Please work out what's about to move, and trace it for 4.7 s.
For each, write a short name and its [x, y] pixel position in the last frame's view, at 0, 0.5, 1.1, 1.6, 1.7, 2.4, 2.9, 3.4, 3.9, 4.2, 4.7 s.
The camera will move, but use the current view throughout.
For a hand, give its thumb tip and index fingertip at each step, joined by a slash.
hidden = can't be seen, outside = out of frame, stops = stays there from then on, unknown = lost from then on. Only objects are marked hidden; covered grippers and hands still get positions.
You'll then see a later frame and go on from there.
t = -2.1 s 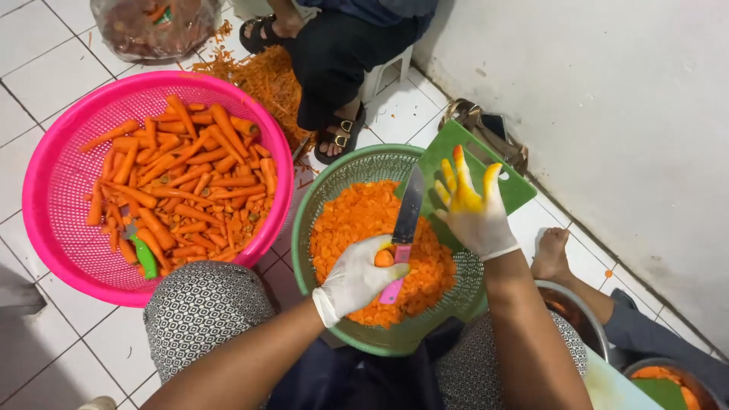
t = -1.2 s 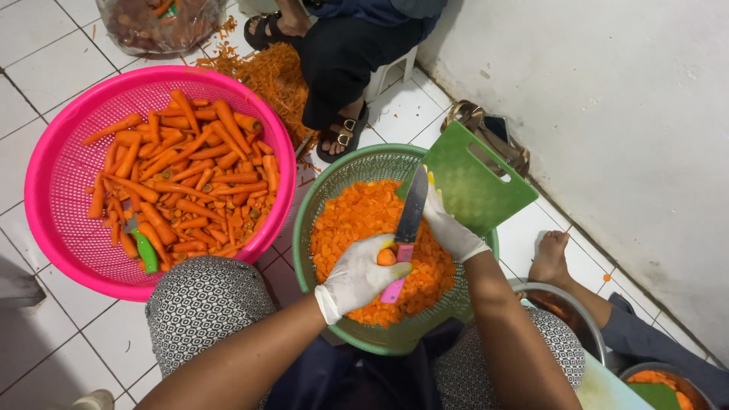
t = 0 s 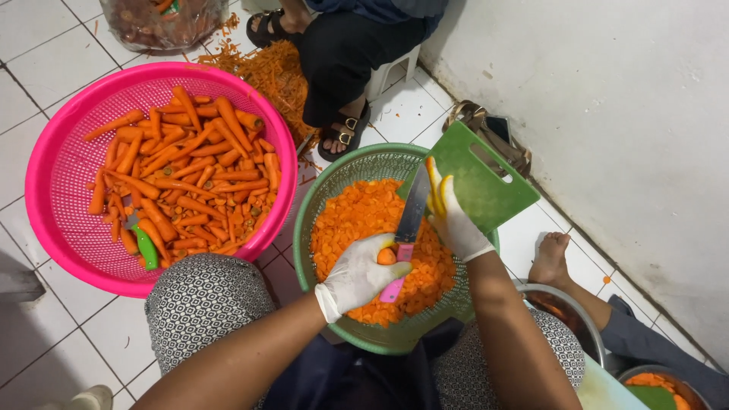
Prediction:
pink-handled knife: [406, 232] [404, 230] [431, 211] [428, 205] [428, 206] [388, 232] [379, 239] [377, 231] [374, 223] [370, 221] [321, 166]
peeled carrot piece: [386, 256] [385, 254] [374, 238] [376, 214] [376, 216] [368, 217] [365, 221] [371, 222] [373, 209] [371, 214] [354, 190]
left hand: [419, 271]/[394, 266] [417, 271]/[398, 265] [402, 240]/[387, 243] [387, 226]/[384, 204] [384, 224]/[384, 207] [358, 204]/[373, 233] [355, 201]/[357, 228] [369, 211]/[372, 229] [372, 214]/[373, 219] [368, 217]/[370, 216] [333, 180]/[339, 171]
right hand: [433, 218]/[437, 186] [453, 179]/[400, 176] [444, 185]/[409, 177] [443, 187]/[409, 185] [442, 190]/[410, 188] [384, 246]/[376, 197] [372, 255]/[366, 207] [367, 245]/[372, 219] [371, 230]/[376, 215] [373, 230]/[365, 213] [322, 166]/[319, 162]

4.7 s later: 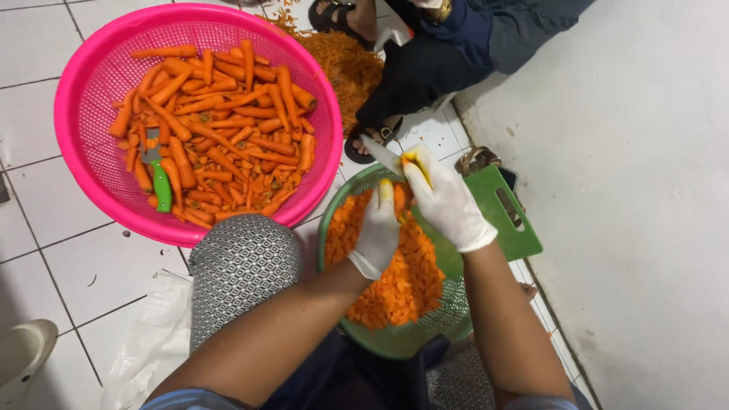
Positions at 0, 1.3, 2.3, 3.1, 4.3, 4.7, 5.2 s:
pink-handled knife: [404, 169] [474, 241] [430, 256] [426, 248] [424, 252] stops
peeled carrot piece: [399, 197] [424, 205] [415, 235] [406, 258] [410, 236] stops
left hand: [387, 182]/[385, 175] [434, 216]/[423, 197] [423, 242]/[415, 244] [410, 256]/[399, 259] [410, 247]/[408, 249] [409, 254]/[403, 261] [414, 251]/[412, 250]
right hand: [407, 169]/[402, 164] [489, 223]/[462, 206] [421, 265]/[431, 221] [416, 252]/[421, 245] [415, 257]/[422, 226] [412, 253]/[419, 233] [417, 259]/[421, 226]

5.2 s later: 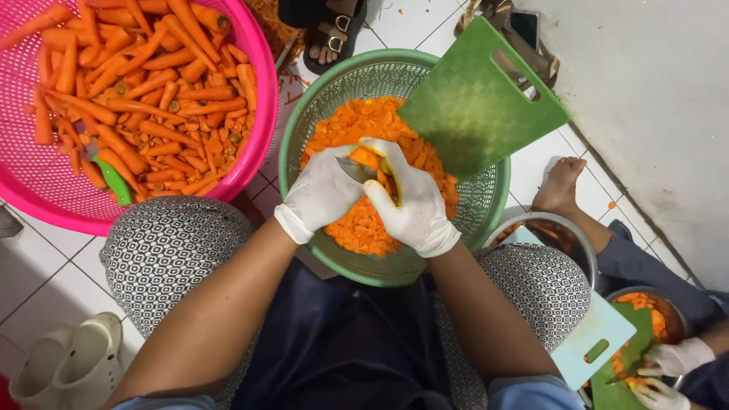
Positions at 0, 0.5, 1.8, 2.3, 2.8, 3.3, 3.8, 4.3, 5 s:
pink-handled knife: [378, 180] [379, 179] [383, 163] [382, 168] [380, 168] [383, 157] [377, 159] [378, 161] [387, 147]
peeled carrot piece: [364, 159] [366, 183] [372, 181] [370, 149] [369, 149] [373, 176] [371, 169] [368, 144] [378, 174]
left hand: [372, 177]/[372, 176] [385, 206]/[381, 194] [380, 186]/[376, 175] [366, 157]/[365, 157] [361, 169]/[364, 159] [379, 185]/[371, 163] [377, 182]/[365, 169] [362, 162]/[361, 154] [383, 189]/[371, 162]
right hand: [368, 190]/[363, 146] [371, 180]/[373, 175] [377, 167]/[377, 162] [375, 177]/[372, 126] [372, 174]/[371, 136] [378, 160]/[382, 151] [371, 159]/[379, 150] [371, 171]/[372, 119] [385, 154]/[384, 146]

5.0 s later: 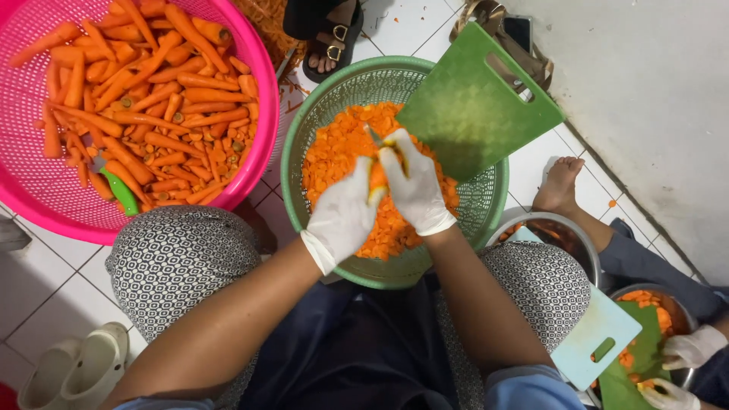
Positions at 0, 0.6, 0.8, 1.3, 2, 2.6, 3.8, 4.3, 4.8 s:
pink-handled knife: [385, 149] [379, 167] [376, 163] [377, 151] [372, 155] [386, 146] [393, 147] [375, 163] [378, 156]
peeled carrot piece: [377, 177] [370, 149] [368, 156] [375, 161] [373, 155] [391, 177] [364, 149] [365, 144] [370, 153]
left hand: [382, 191]/[370, 165] [366, 166]/[373, 166] [372, 174]/[372, 162] [378, 176]/[370, 166] [369, 169]/[363, 156] [384, 190]/[378, 172] [376, 164]/[352, 142] [368, 160]/[367, 168] [373, 172]/[367, 154]
right hand: [383, 156]/[382, 148] [375, 176]/[375, 127] [378, 168]/[375, 138] [381, 161]/[379, 140] [376, 164]/[370, 138] [381, 152]/[382, 158] [392, 150]/[384, 125] [375, 175]/[377, 122] [381, 166]/[377, 133]

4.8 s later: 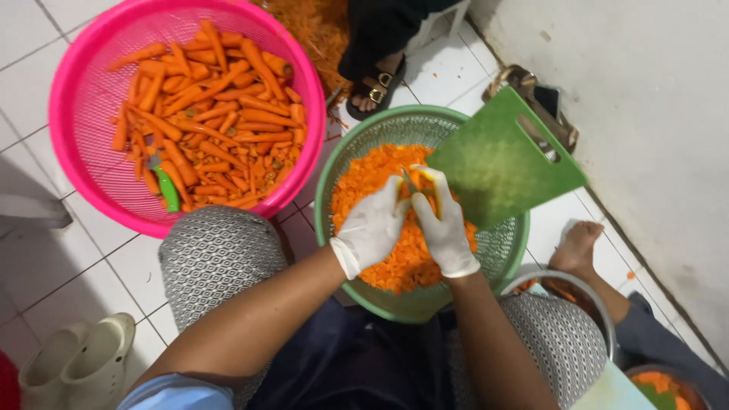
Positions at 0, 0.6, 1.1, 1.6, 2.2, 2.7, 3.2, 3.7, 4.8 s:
peeled carrot piece: [406, 188] [418, 207] [406, 184] [406, 208] [410, 211] [404, 181] [408, 213] [403, 185] [407, 185]
left hand: [407, 205]/[403, 188] [420, 217]/[414, 196] [401, 205]/[402, 190] [408, 221]/[407, 197] [412, 222]/[409, 199] [397, 196]/[399, 189] [410, 223]/[406, 200] [395, 207]/[395, 181] [403, 205]/[403, 198]
right hand: [415, 200]/[415, 172] [422, 187]/[415, 190] [406, 206]/[411, 166] [410, 196]/[415, 186] [409, 194]/[414, 187] [403, 210]/[415, 160] [406, 195]/[411, 189] [401, 211]/[411, 163] [401, 208]/[408, 169]

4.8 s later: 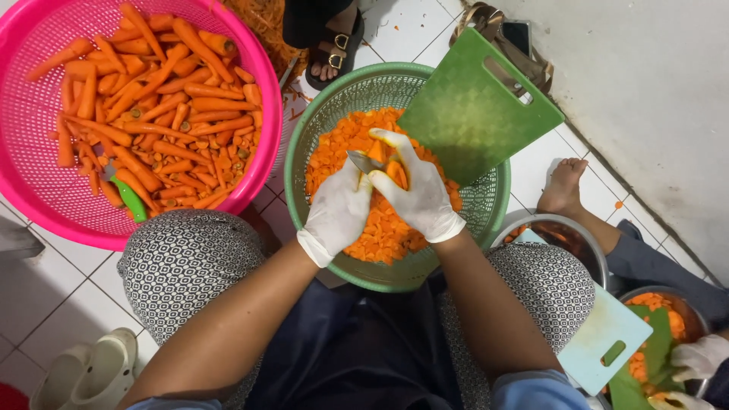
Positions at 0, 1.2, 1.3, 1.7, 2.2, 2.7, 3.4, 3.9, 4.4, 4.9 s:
peeled carrot piece: [375, 154] [375, 158] [373, 154] [379, 180] [371, 154] [377, 178] [377, 155] [377, 157] [377, 177] [374, 156]
left hand: [372, 176]/[373, 168] [376, 178]/[367, 173] [374, 179]/[367, 174] [382, 189]/[371, 165] [365, 175]/[368, 168] [379, 187]/[371, 172] [374, 179]/[366, 163] [375, 180]/[369, 166] [381, 187]/[375, 173] [368, 174]/[366, 167]
right hand: [370, 180]/[372, 137] [369, 182]/[374, 137] [366, 180]/[371, 128] [376, 166]/[380, 159] [367, 178]/[371, 127] [375, 167]/[381, 154] [370, 176]/[377, 136] [375, 171]/[376, 144] [379, 165]/[382, 158] [374, 172]/[372, 136]

